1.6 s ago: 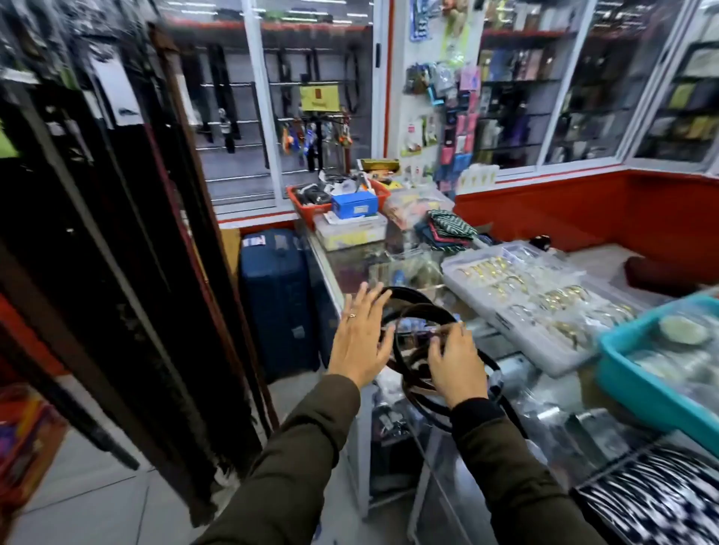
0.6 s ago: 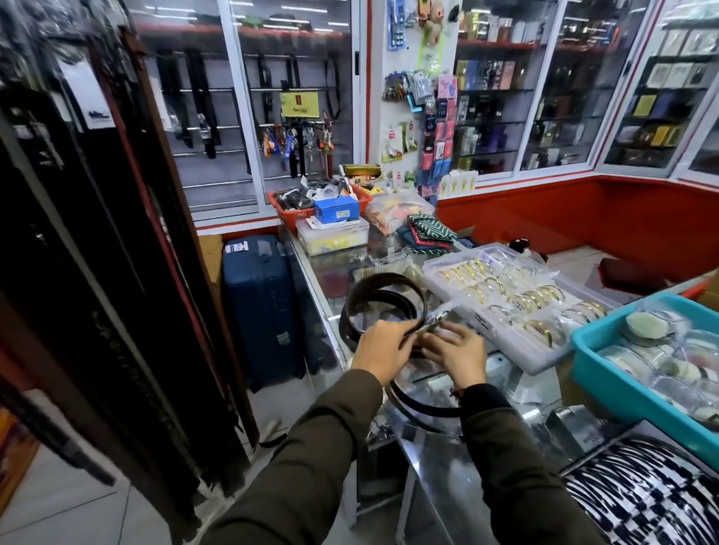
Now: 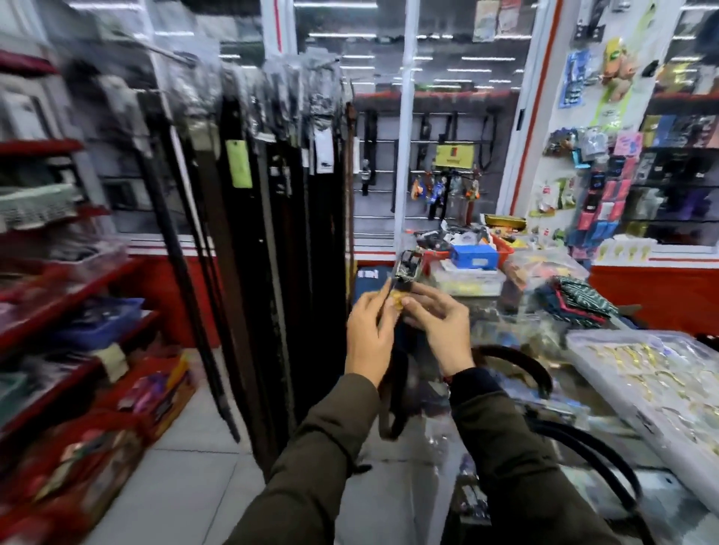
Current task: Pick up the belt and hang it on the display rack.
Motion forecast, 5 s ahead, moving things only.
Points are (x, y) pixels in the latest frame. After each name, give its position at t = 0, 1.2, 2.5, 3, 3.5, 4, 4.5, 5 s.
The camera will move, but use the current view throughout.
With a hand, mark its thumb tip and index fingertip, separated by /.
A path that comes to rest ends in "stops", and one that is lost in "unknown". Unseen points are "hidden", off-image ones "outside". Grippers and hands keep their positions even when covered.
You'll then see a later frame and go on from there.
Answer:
dark brown belt with pale tag: (393, 365) (193, 271) hidden hidden hidden (221, 253) stops
dark belt with yellow-white tag: (584, 455) (584, 455) (584, 455) (574, 476) (553, 449) (389, 438) (249, 335) (149, 269)
left hand: (390, 300)/(390, 282) (141, 105)/(148, 108) (465, 425)/(468, 393) (569, 532)/(581, 521) (552, 453)/(560, 437) (387, 319)/(390, 303) (234, 172)/(237, 164) (131, 87)/(139, 98)
right hand: (405, 302)/(409, 285) (163, 104)/(173, 102) (530, 460)/(547, 441) outside (571, 462)/(589, 456) (405, 314)/(412, 296) (256, 168)/(259, 160) (156, 96)/(167, 95)

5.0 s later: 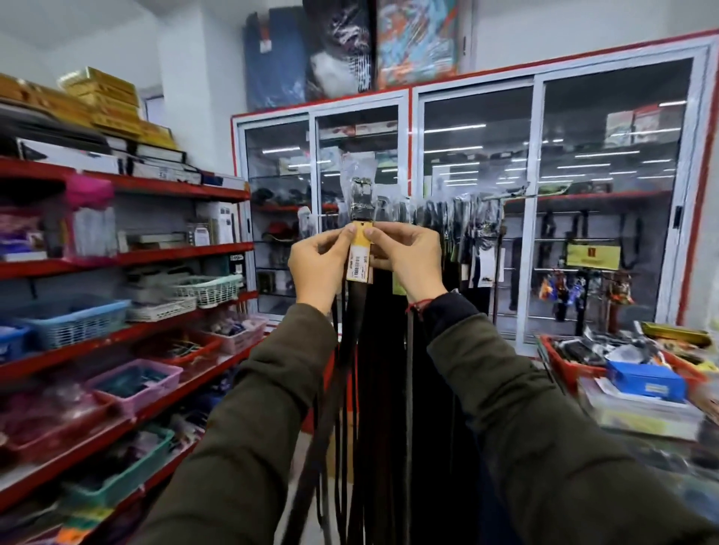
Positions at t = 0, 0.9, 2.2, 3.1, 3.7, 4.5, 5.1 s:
dark belt with yellow-white tag: (343, 376) (371, 397) hidden (358, 364) stops
black belt with silver buckle: hidden hidden outside outside (536, 374) (530, 356) (530, 356)
left hand: (352, 228)/(351, 234) (373, 273)/(357, 241) outside (590, 443)/(577, 430) (525, 249)/(513, 245) (509, 255)/(485, 232) (493, 258)/(488, 211)
right hand: (371, 235)/(373, 231) (403, 265)/(396, 254) outside (608, 443)/(611, 421) (540, 254)/(538, 240) (543, 247)/(547, 225) (499, 256)/(506, 215)

